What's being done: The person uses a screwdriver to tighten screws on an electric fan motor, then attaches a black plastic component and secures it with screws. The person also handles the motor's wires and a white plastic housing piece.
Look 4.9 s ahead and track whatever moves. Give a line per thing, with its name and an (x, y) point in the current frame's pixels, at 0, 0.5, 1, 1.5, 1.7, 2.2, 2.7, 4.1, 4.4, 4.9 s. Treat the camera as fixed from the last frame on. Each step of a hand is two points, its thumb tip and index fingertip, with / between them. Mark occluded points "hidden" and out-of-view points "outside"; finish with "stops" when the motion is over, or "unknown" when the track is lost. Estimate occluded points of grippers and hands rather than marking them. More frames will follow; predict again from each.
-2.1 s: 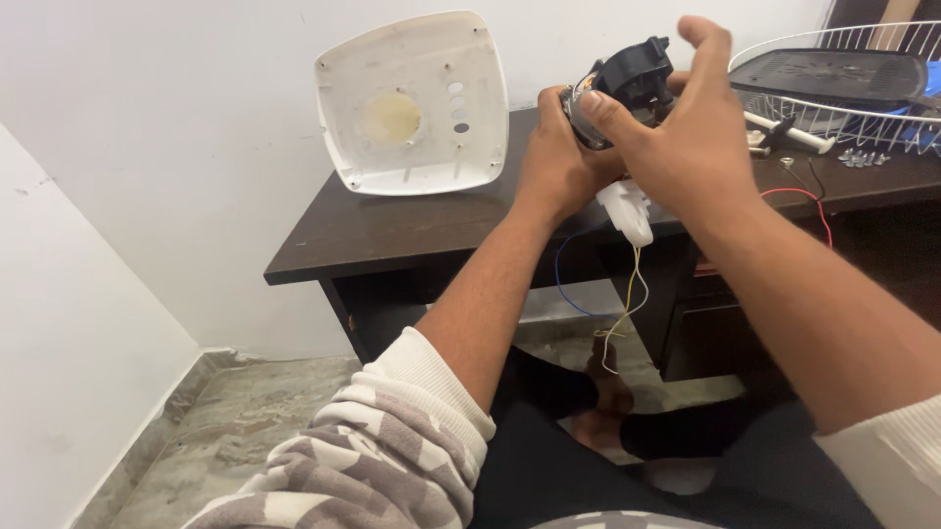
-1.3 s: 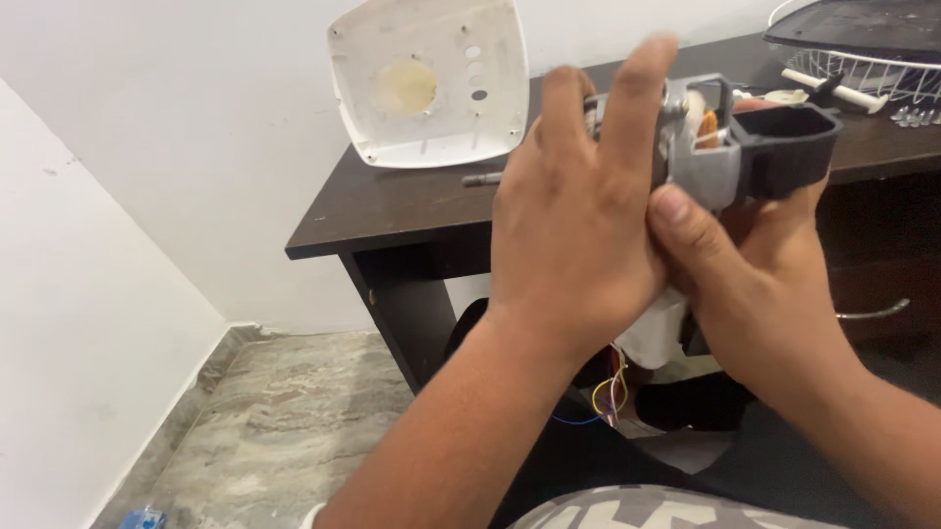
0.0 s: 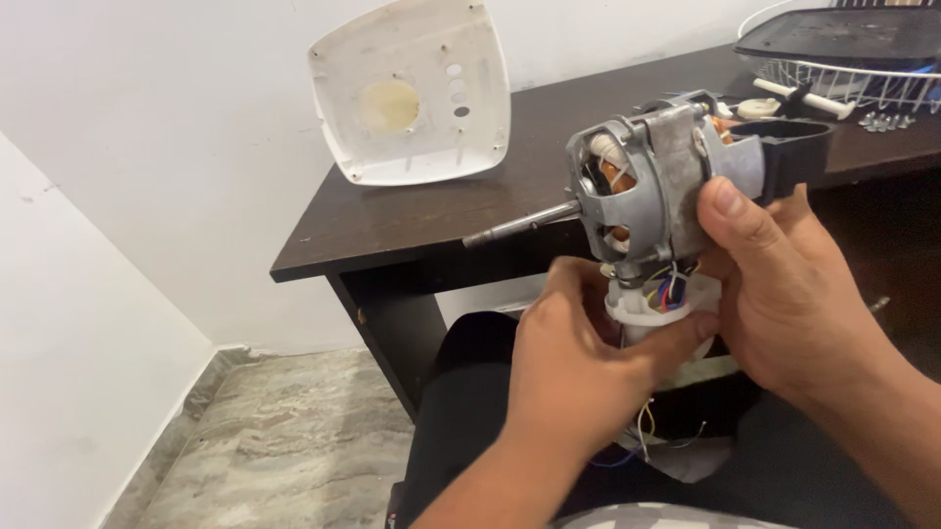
electric fan motor with black gearbox and wires: (665, 179) (651, 251) (582, 343) (607, 88) (602, 70) (604, 85) (621, 80) (623, 80) (622, 84) (617, 88)
left hand: (702, 331)/(618, 294) (473, 198)/(551, 249) (520, 241)/(582, 305) (659, 122)/(599, 43) (652, 61)/(632, 11) (642, 54)/(632, 41) (668, 55)/(667, 21) (654, 57)/(659, 11) (645, 63)/(655, 10) (624, 51)/(647, 13)
right hand: (712, 186)/(682, 171) (706, 273)/(671, 197) (580, 390)/(589, 264) (634, 148)/(639, 85) (615, 105)/(626, 75) (600, 103)/(617, 91) (617, 102)/outside (917, 130)/(924, 126) (926, 127)/(934, 123) outside/(925, 136)

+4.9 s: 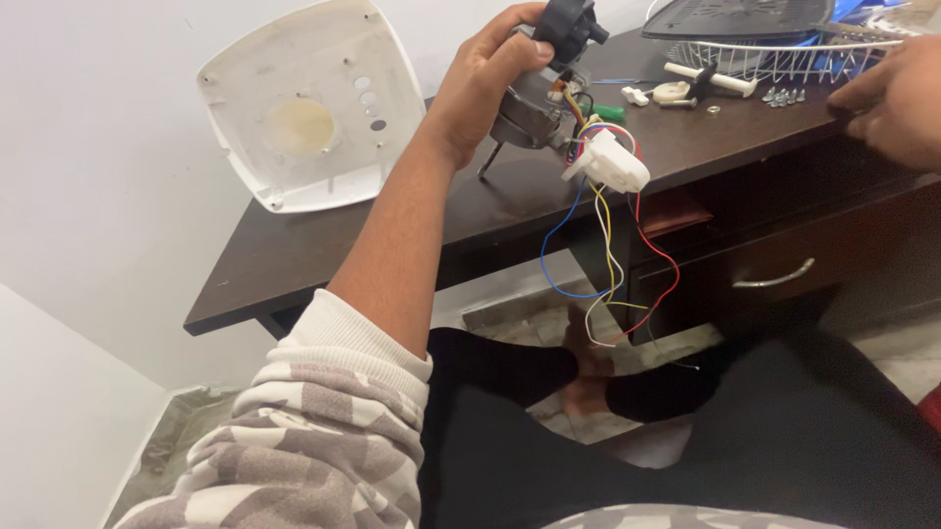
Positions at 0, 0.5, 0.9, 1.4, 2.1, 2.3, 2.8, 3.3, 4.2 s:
electric fan motor with black gearbox and wires: (537, 91) (531, 93) (525, 100) (522, 113) (513, 116) (511, 120) (511, 119) (510, 119) (526, 109)
small metal screw: hidden hidden (569, 67) (567, 73) (565, 74) (562, 79) (560, 80) (547, 95) hidden
left hand: (537, 56)/(555, 16) (526, 56)/(545, 13) (517, 77)/(536, 26) (504, 91)/(511, 39) (514, 95)/(528, 69) (533, 125)/(528, 87) (530, 121)/(532, 79) (536, 124)/(535, 77) (545, 57)/(556, 52)
right hand: (856, 120)/(835, 107) (777, 69)/(775, 61) (566, 65)/(569, 63) (574, 82)/(575, 87) (576, 84)/(570, 78) (565, 84)/(573, 91) (562, 86)/(565, 85) (553, 103)/(556, 103) (556, 74)/(558, 85)

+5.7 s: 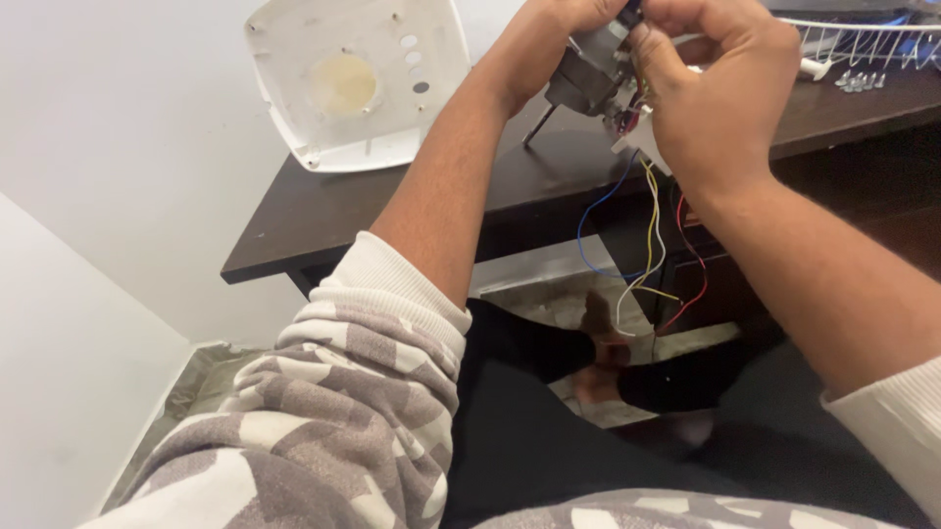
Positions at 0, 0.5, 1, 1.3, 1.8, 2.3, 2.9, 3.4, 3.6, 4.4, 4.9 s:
electric fan motor with black gearbox and wires: (588, 65) (588, 68) (590, 69) (584, 65) (600, 63) (596, 54) (604, 51) stops
green screwdriver: (659, 89) (659, 89) (659, 89) (659, 89) (659, 89) (649, 74) outside outside stops
small metal screw: hidden hidden hidden hidden hidden hidden outside (653, 6) (649, 7) stops
left hand: outside/(627, 21) outside/(621, 26) outside/(612, 24) outside/(594, 32) outside outside/(632, 2) outside outside outside stops
right hand: (638, 26)/(638, 14) (644, 34)/(641, 21) (651, 39)/(648, 33) (640, 24)/(636, 20) outside (663, 77)/(674, 66) outside outside outside outside outside

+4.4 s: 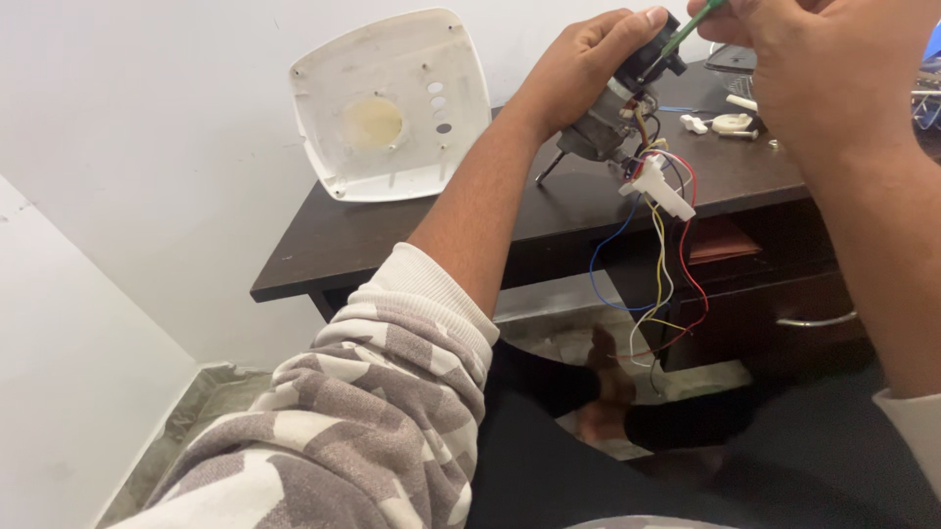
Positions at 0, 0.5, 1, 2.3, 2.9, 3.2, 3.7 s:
right hand: outside outside (737, 5)/(720, 23) outside/(743, 15) (757, 2)/(733, 22) (756, 10)/(735, 30) (761, 10)/(740, 19)

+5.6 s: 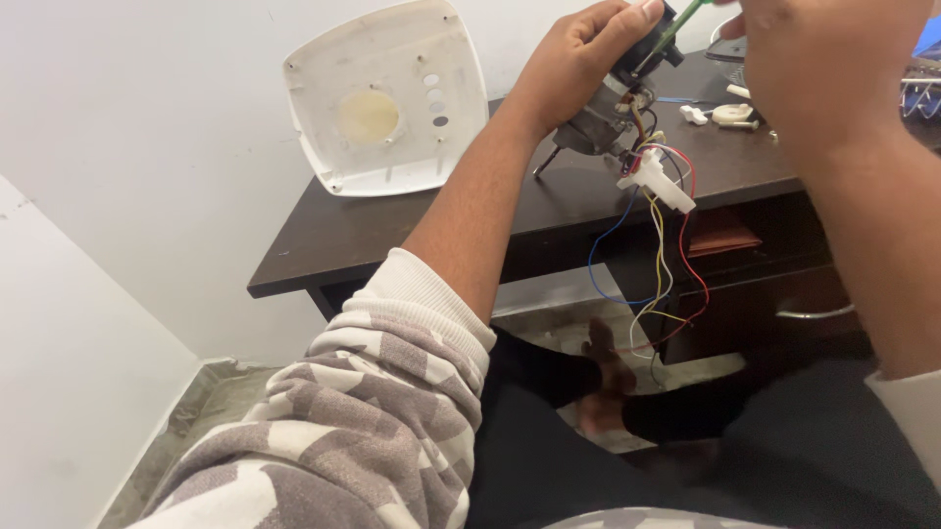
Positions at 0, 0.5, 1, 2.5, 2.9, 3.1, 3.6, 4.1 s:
green screwdriver: (681, 19) (682, 14) (688, 7) (672, 26) (669, 23) (676, 21) (692, 25) (687, 37)
left hand: (644, 12)/(657, 32) (650, 14)/(648, 49) (655, 12)/(643, 52) (647, 17)/(644, 46) (646, 16)/(643, 46) (651, 17)/(638, 54) (653, 18)/(630, 60) (645, 10)/(637, 41)
right hand: outside/(732, 2) outside outside/(730, 5) outside/(706, 20) outside/(709, 16) outside/(720, 1) (741, 25)/(726, 7) (739, 25)/(758, 49)

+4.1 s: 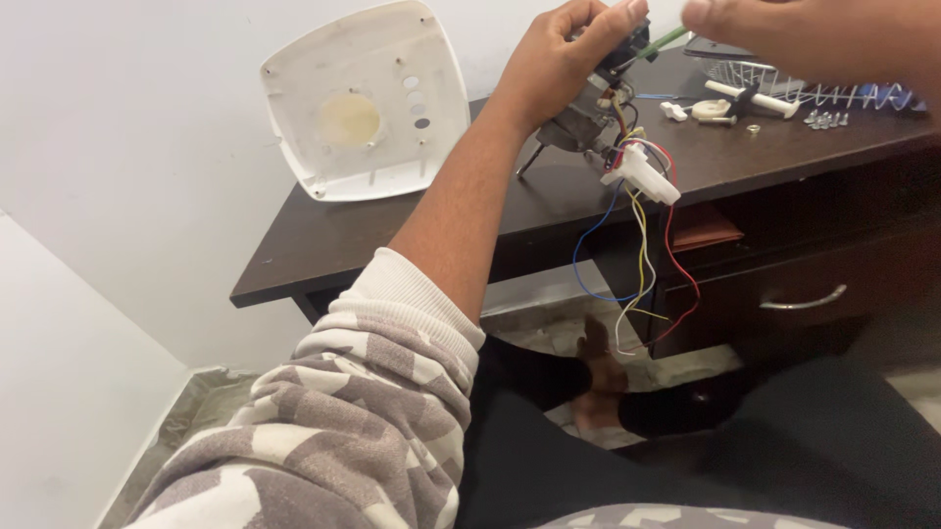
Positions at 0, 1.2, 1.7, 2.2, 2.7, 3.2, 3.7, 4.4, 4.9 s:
green screwdriver: (668, 38) (676, 31) (675, 22) (672, 28) (676, 23) (657, 34) (655, 43) (645, 60) (680, 103)
left hand: (625, 12)/(618, 43) outside/(629, 42) outside/(623, 42) (618, 1)/(624, 45) (621, 2)/(625, 43) (618, 2)/(620, 47) outside/(623, 42) (614, 5)/(617, 48) (561, 39)/(558, 52)
right hand: (718, 26)/(738, 49) (693, 35)/(697, 17) (694, 27)/(699, 8) (686, 26)/(685, 22) (687, 19)/(679, 22) (682, 26)/(685, 27) (685, 33)/(665, 40) (662, 50)/(677, 51) (679, 113)/(688, 104)

